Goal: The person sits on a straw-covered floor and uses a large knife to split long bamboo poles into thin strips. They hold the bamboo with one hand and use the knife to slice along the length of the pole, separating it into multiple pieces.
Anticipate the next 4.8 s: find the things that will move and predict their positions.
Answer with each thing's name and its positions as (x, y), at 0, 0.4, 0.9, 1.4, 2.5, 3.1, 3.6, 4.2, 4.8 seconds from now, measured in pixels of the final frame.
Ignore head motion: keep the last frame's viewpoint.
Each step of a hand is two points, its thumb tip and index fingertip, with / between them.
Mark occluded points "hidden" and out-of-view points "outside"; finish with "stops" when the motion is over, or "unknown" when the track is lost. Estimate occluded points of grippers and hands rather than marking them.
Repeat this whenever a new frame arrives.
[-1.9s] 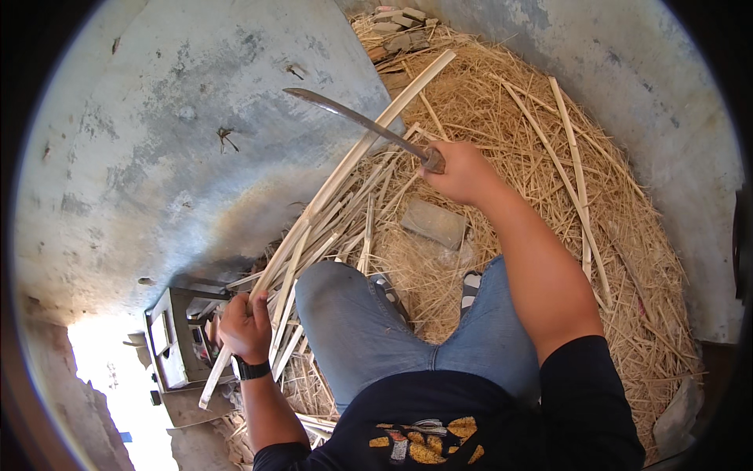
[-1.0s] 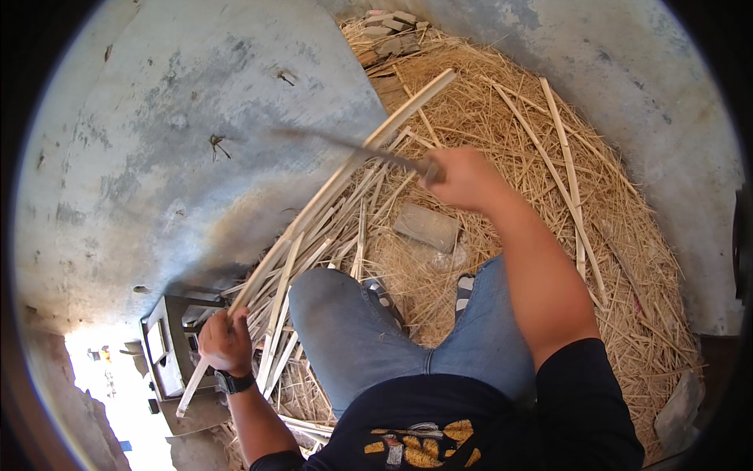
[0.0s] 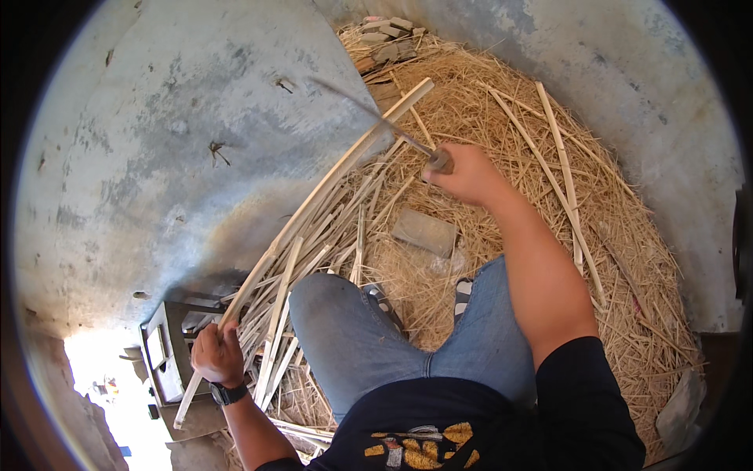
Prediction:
large knife with wooden handle: (388, 125) (407, 107) (402, 113) (412, 103) (365, 145) (398, 119) (469, 107) (488, 108) (455, 122)
long bamboo strip: (291, 228) (292, 231) (305, 236) (311, 231) (317, 217) (327, 220) (308, 202) (261, 195) (253, 168)
left hand: (231, 321)/(216, 328) (232, 322)/(218, 329) (241, 320)/(229, 328) (246, 323)/(237, 335) (258, 308)/(251, 323) (288, 263)/(262, 268) (255, 268)/(233, 255) (132, 341)/(137, 259) unknown
right hand: (427, 180)/(431, 168) (432, 166)/(439, 158) (431, 168)/(437, 161) (435, 163)/(444, 156) (418, 192)/(427, 178) (390, 188)/(392, 188) (438, 130)/(437, 136) (454, 123)/(453, 127) (435, 142)/(434, 149)

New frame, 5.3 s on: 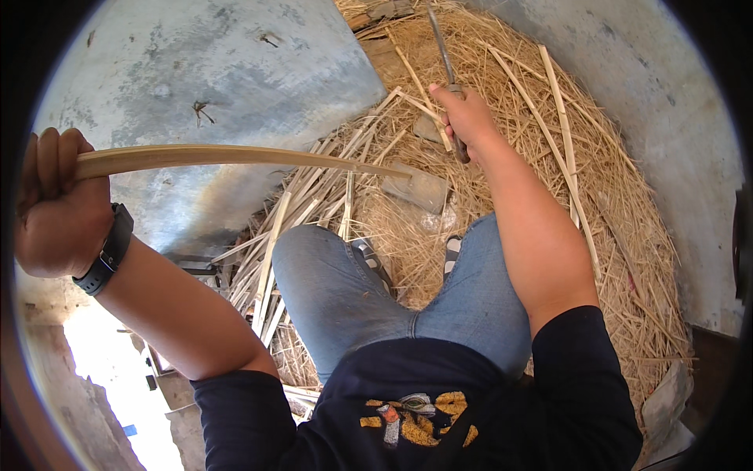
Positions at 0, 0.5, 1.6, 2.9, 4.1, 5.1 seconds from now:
large knife with wooden handle: (449, 77) (290, 99) (349, 164) (369, 174) (354, 181) (383, 180)
long bamboo strip: (229, 154) (208, 129) (241, 144) (230, 157) (235, 164) (224, 176)
right hand: (431, 90)/(442, 103) (308, 166)/(327, 162) (364, 212)/(369, 202) (366, 213)/(372, 199) (358, 218)/(364, 202) (383, 216)/(392, 206)

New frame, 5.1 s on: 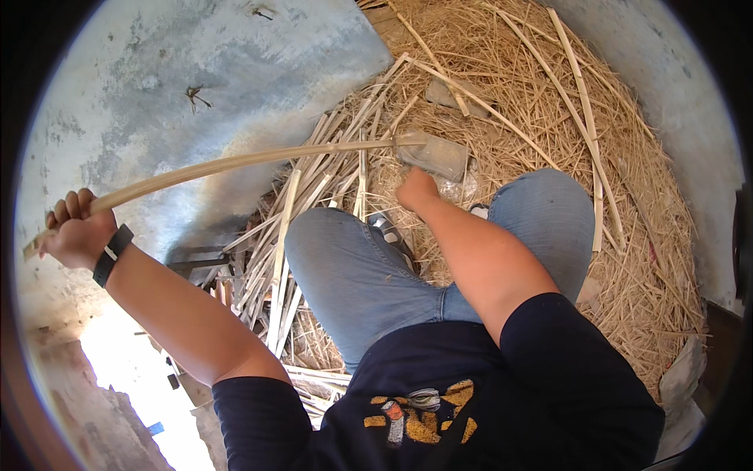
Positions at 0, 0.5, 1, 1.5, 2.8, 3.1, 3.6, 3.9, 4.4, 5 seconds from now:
large knife with wooden handle: (397, 151) (285, 146) (249, 187) (293, 127) (311, 118) (420, 111) (337, 115) (285, 171) (258, 165) (329, 74)
long bamboo strip: (224, 164) (212, 203) (195, 226) (206, 215) (213, 222) (219, 233) (228, 236) (227, 262) (191, 251) (205, 180)
left hand: (38, 239)/(55, 216) (89, 429)/(96, 416) (121, 457)/(123, 445) (113, 444)/(116, 431) outside/(138, 465) outside outside unknown
right hand: (399, 189)/(408, 177) (351, 172)/(355, 159) (329, 197)/(325, 181) (357, 168)/(357, 156) (379, 149)/(380, 132) (412, 139)/(419, 124) (373, 163)/(372, 145) (358, 195)/(347, 177) (337, 194)/(335, 179) (355, 146)/(364, 137)

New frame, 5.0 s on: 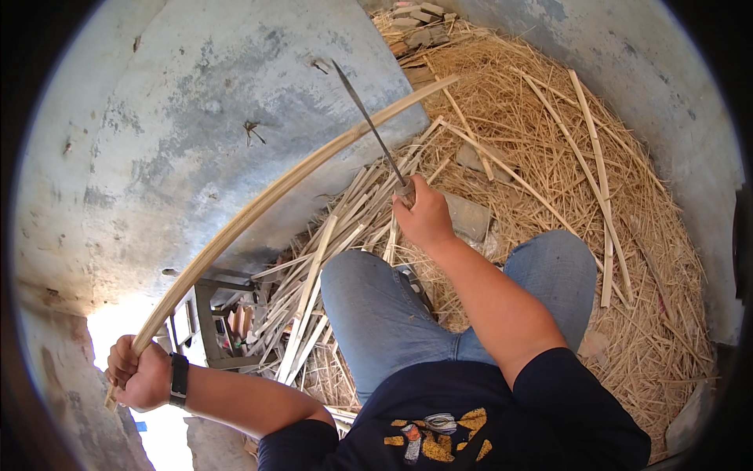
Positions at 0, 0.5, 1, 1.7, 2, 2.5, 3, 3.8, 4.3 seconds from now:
large knife with wooden handle: (376, 135) (400, 130) (337, 171) (340, 179) (310, 197) (279, 213) (299, 190) (410, 186) (297, 149)
long bamboo strip: (256, 207) (258, 220) (257, 214) (285, 208) (283, 200) (270, 202) (273, 192) (291, 175) (296, 157)
left hand: (108, 389)/(116, 380) (109, 385)/(119, 376) (111, 338)/(123, 325) (127, 292)/(165, 238) (130, 264)/(177, 224) (140, 255)/(179, 218) (135, 242)/(180, 203) (138, 215)/(185, 186) (130, 195)/(170, 181)
right hand: (392, 201)/(401, 194) (409, 192)/(414, 179) (383, 222)/(386, 206) (382, 227)/(387, 211) (366, 238)/(366, 219) (347, 256)/(347, 242) (356, 244)/(356, 226) (410, 227)/(415, 222) (341, 203)/(341, 183)

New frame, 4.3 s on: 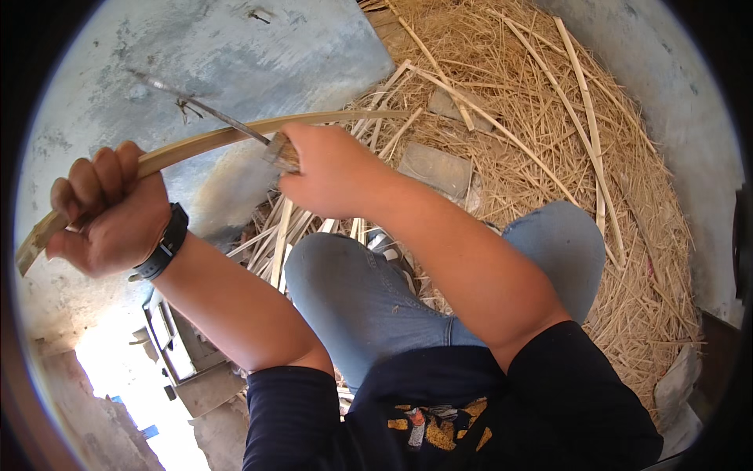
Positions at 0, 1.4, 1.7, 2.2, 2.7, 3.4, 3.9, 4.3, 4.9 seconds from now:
large knife with wooden handle: (229, 121) (372, 133) (248, 168) (285, 152) (282, 159) (280, 172) (264, 156) (281, 101) (354, 41)
long bamboo strip: (224, 137) (234, 171) (238, 164) (243, 165) (239, 177) (240, 176) (235, 177) (189, 154) (191, 190)
left hand: (41, 270)/(76, 224) (94, 276)/(114, 268) (82, 276)/(104, 262) (81, 276)/(103, 250) (90, 289)/(111, 258) (85, 293)/(106, 257) (80, 311)/(97, 271) (97, 433)/(97, 415) (128, 466)/(135, 459)
right hand: (295, 181)/(292, 154) (386, 175)/(389, 170) (319, 197)/(314, 182) (329, 199)/(328, 186) (326, 204)/(323, 188) (347, 198)/(346, 184) (325, 199)/(326, 180) (361, 148)/(361, 128) (423, 104)/(432, 87)

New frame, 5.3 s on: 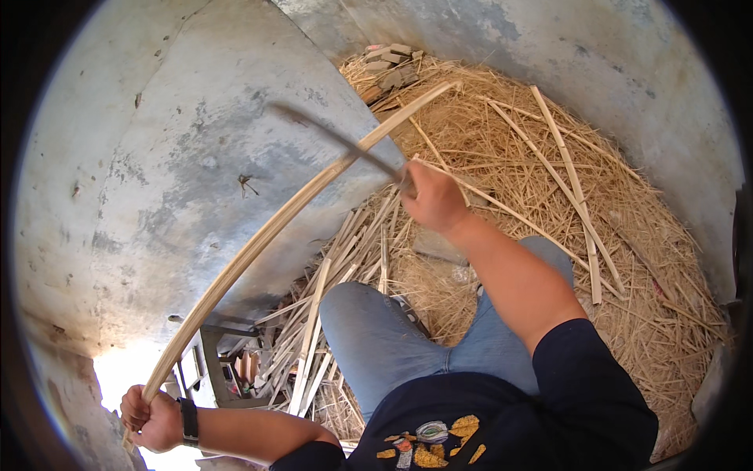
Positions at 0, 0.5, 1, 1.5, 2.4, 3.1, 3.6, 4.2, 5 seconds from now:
large knife with wooden handle: (351, 146) (471, 114) (492, 101) (448, 109) (437, 128) (480, 125) (475, 129) (476, 133) (471, 137)
long bamboo strip: (265, 234) (271, 241) (198, 422) (188, 414) (309, 431) stops
pale flat bamboo strip: hidden hidden (307, 364) (307, 364) (307, 364) (307, 364) (288, 354) (306, 359) (312, 363)
left hand: (122, 435)/(132, 425) (125, 456)/(138, 457) (87, 413)/(104, 427) (187, 413)/(197, 418) (368, 380)/(357, 384) (335, 348)/(338, 348) (327, 306)/(330, 303) (337, 330)/(331, 332) (334, 340)/(324, 342)
right hand: (403, 192)/(406, 178) (458, 153)/(466, 152) (474, 133)/(484, 132) (437, 140)/(447, 140) (449, 157)/(456, 153) (482, 144)/(485, 146) (474, 145)/(479, 148) (476, 148)/(480, 151) (472, 152)/(476, 155)

